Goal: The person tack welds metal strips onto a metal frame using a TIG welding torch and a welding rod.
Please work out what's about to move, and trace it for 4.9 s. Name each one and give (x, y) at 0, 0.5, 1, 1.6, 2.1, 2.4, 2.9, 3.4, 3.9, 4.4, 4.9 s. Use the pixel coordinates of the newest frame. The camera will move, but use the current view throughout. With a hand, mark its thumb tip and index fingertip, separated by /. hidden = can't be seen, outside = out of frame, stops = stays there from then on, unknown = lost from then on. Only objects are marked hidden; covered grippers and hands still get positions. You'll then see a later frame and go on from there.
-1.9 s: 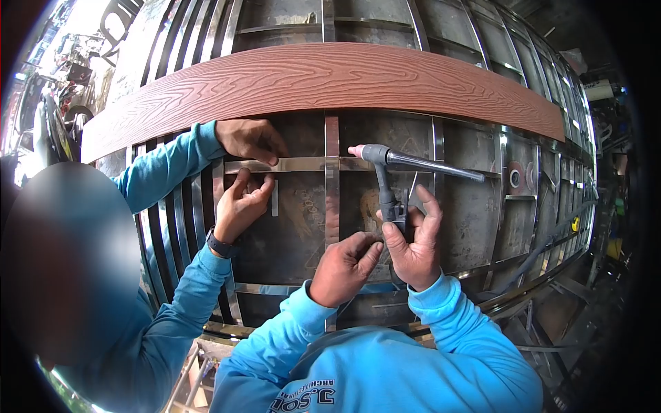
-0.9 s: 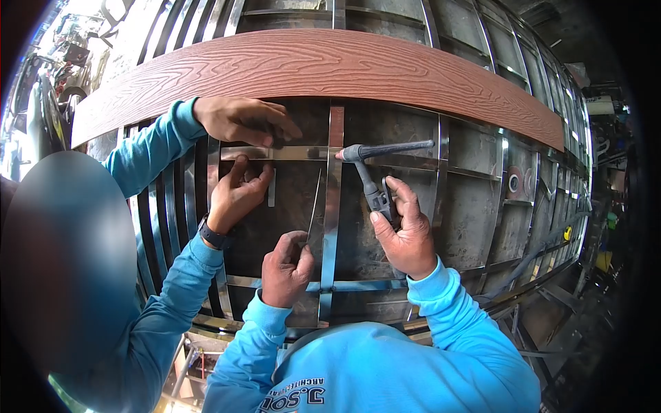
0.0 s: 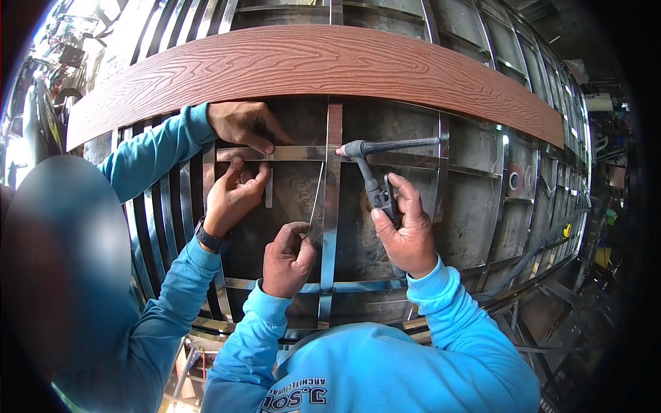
TIG welding torch: (373, 187) (367, 181) (365, 178) (361, 179) stops
right hand: (376, 215)/(391, 177) (369, 207)/(384, 168) (368, 205)/(382, 167) (363, 207)/(377, 167) stops

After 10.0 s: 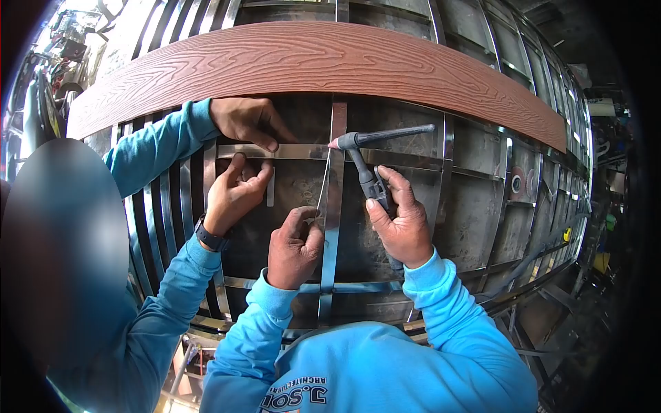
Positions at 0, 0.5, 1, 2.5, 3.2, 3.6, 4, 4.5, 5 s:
TIG welding torch: (367, 179) (367, 179) (394, 185) (452, 280) stops
thin welding rod: (323, 181) (325, 180) (332, 184) (300, 320) (317, 310) (285, 298) (284, 289) (281, 273) (276, 273)
left hand: (317, 225)/(314, 213) (316, 225)/(315, 212) (333, 227)/(329, 216) (305, 343)/(295, 335) (320, 329)/(311, 323) (290, 324)/(282, 316) (276, 317)/(272, 308) (275, 305)/(271, 294) (272, 308)/(267, 296)
right hand: (369, 206)/(380, 169) (368, 204)/(382, 167) (396, 212)/(413, 174) (440, 292)/(468, 275) (439, 292)/(466, 274) stops

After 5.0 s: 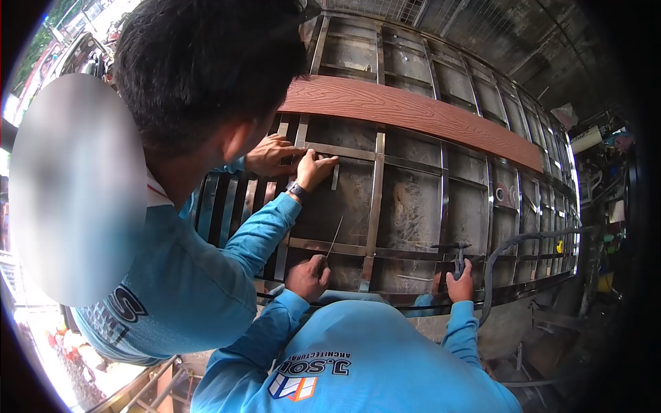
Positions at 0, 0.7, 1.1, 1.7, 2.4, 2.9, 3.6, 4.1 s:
TIG welding torch: (460, 262) (460, 264) (457, 252) (353, 146) (332, 152) (330, 151) (327, 150) (325, 148)
thin welding rod: (335, 236) (334, 237) (336, 235) (283, 169) (298, 157) stops
left hand: (326, 269)/(324, 258) (326, 266)/(323, 257) (325, 267)/(323, 257) (278, 203)/(279, 183) (294, 181)/(293, 168) stops
right hand: (448, 275)/(467, 257) (452, 279)/(469, 260) (449, 268)/(468, 246) (357, 164)/(366, 128) (335, 165)/(340, 142) (334, 165)/(339, 142) unknown

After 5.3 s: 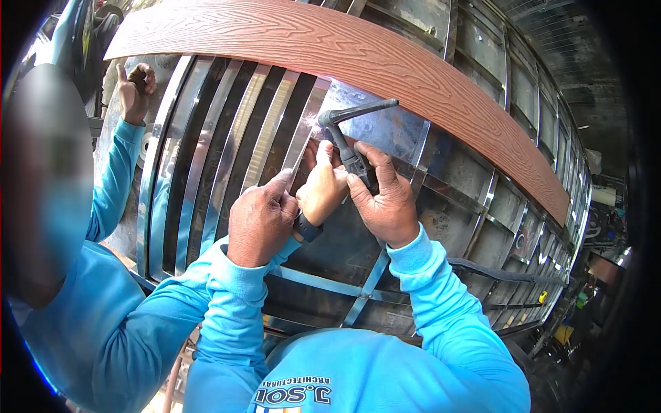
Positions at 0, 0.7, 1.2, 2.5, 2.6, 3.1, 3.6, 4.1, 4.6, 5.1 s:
TIG welding torch: (348, 156) (347, 156) (348, 156) (486, 363) (486, 369) (438, 396) (470, 392) (498, 375) (547, 360) (559, 386)
thin welding rod: (301, 155) (301, 155) (301, 153) (361, 332) (356, 332) (449, 370) (480, 369) (505, 355) (518, 362) (540, 374)
left hand: (291, 199)/(289, 176) (288, 199)/(288, 173) (289, 198)/(291, 172) (327, 352)/(337, 341) (326, 351)/(335, 339) (417, 380)/(417, 378) (460, 380)/(458, 369) (481, 363)/(484, 360) (501, 311)/(504, 295) (515, 293)/(514, 283)
right hand: (352, 180)/(361, 145) (351, 179)/(360, 146) (352, 179)/(363, 146) (483, 377)/(505, 354) (477, 382)/(504, 358) (434, 404)/(459, 386) (464, 402)/(486, 382) (493, 385)/(510, 367) (549, 365)/(556, 358) (565, 387)/(566, 387)

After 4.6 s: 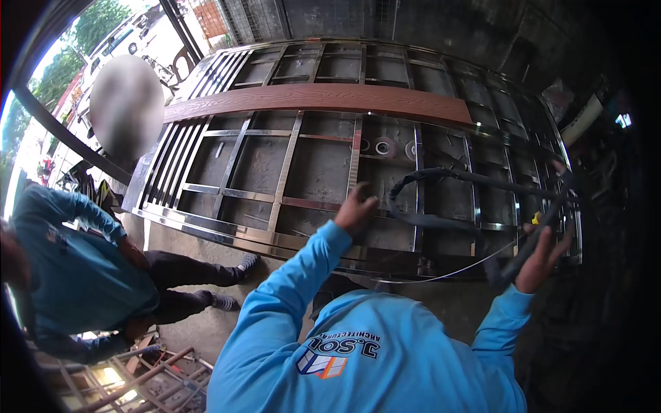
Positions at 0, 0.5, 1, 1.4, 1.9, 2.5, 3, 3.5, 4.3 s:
TIG welding torch: (541, 229) hidden (596, 204) (607, 196) (609, 215) (610, 238) (575, 238) (539, 251) (521, 248)
thin welding rod: (475, 264) (581, 286) (568, 231) (575, 224) hidden hidden hidden hidden hidden
left hand: (374, 200)/(369, 184) (389, 181)/(387, 175) (407, 251)/(400, 242) (410, 250)/(400, 249) (409, 251)/(400, 250) (407, 250)/(398, 250) (407, 247)/(398, 247) (411, 241)/(405, 217) (396, 233)/(389, 207)

